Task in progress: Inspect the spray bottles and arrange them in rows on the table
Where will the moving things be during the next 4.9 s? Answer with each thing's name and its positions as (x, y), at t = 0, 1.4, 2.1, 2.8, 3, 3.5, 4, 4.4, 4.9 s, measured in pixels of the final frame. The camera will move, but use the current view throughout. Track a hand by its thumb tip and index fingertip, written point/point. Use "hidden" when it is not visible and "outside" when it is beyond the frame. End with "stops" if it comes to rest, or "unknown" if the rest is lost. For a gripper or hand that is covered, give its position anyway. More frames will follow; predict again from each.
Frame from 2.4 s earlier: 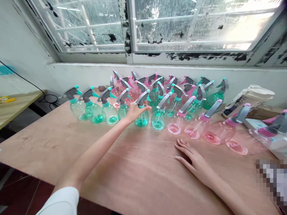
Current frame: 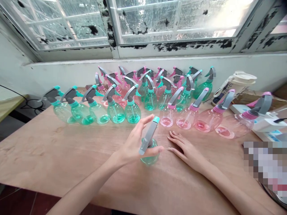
green spray bottle: (149, 147) (153, 131) (153, 131) (152, 131) stops
left hand: (162, 147)/(157, 120) (156, 125)/(160, 113) (156, 125)/(160, 115) (157, 124)/(159, 119) (157, 124)/(156, 122) (155, 125)/(158, 113) (156, 125)/(158, 114) (156, 125)/(158, 114) (154, 122)/(156, 122)

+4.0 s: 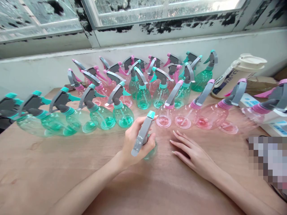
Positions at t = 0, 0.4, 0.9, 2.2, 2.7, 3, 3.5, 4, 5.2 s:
left hand: (152, 135)/(154, 120) (152, 134)/(154, 121) (149, 133)/(152, 132) (150, 134)/(153, 121) (151, 134)/(154, 124) (151, 134)/(153, 121) (151, 134)/(153, 122) (151, 133)/(153, 124) (153, 135)/(154, 121)

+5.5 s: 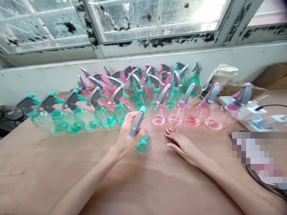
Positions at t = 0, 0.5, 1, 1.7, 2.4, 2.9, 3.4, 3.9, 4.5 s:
green spray bottle: (141, 137) (141, 132) (142, 113) (140, 110) stops
pink spray bottle: (159, 112) (159, 112) (159, 112) (159, 112) (161, 110) (154, 140) (155, 145) (156, 141) (153, 139)
left hand: (144, 127)/(144, 116) (146, 124)/(143, 120) (147, 103)/(142, 102) (139, 117)/(128, 107) (166, 113)/(159, 103) (161, 146)/(150, 134) (165, 143)/(159, 115) (159, 133)/(165, 121) (158, 128)/(162, 118)
right hand: (168, 145)/(164, 136) (168, 145)/(163, 136) (167, 145)/(164, 136) (168, 145)/(164, 136) (171, 139)/(167, 136) (172, 139)/(170, 133) (173, 139)/(170, 135) (172, 138)/(169, 136) (171, 142)/(169, 138)

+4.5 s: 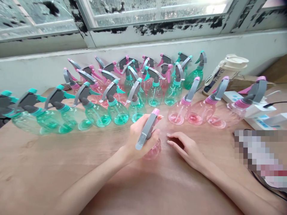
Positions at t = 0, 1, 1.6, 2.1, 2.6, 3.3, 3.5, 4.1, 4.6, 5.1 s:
left hand: (158, 131)/(162, 120) (157, 130)/(161, 120) (159, 128)/(159, 128) (158, 130)/(160, 119) (158, 130)/(160, 119) (157, 128)/(159, 126) (158, 129)/(159, 125) (158, 130)/(159, 119) (158, 131)/(159, 119) (158, 127)/(158, 128)
right hand: (171, 143)/(168, 138) (167, 149)/(164, 138) stops

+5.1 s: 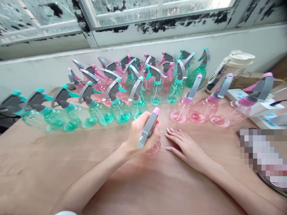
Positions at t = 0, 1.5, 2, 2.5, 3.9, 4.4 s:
pink spray bottle: (152, 139) (162, 105) (160, 105) stops
pink spray bottle: (182, 108) (182, 108) (182, 108) (182, 108) (177, 131) (158, 147)
left hand: (159, 125)/(159, 126) (171, 91)/(165, 94) (167, 100)/(156, 87) (184, 121)/(179, 105) (185, 129)/(176, 123) (172, 146)/(170, 118)
right hand: (168, 147)/(165, 136) (171, 141)/(168, 134) (170, 141)/(169, 134) (177, 144)/(174, 134) (198, 157)/(197, 142) (154, 166)/(156, 137)

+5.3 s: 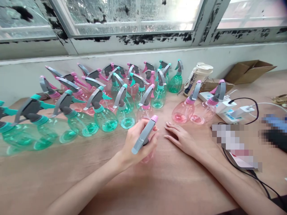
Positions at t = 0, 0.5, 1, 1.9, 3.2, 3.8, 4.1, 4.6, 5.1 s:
left hand: (155, 134)/(154, 133) (158, 133)/(162, 124) (157, 133)/(161, 126) (159, 132)/(161, 129) (157, 134)/(161, 126) stops

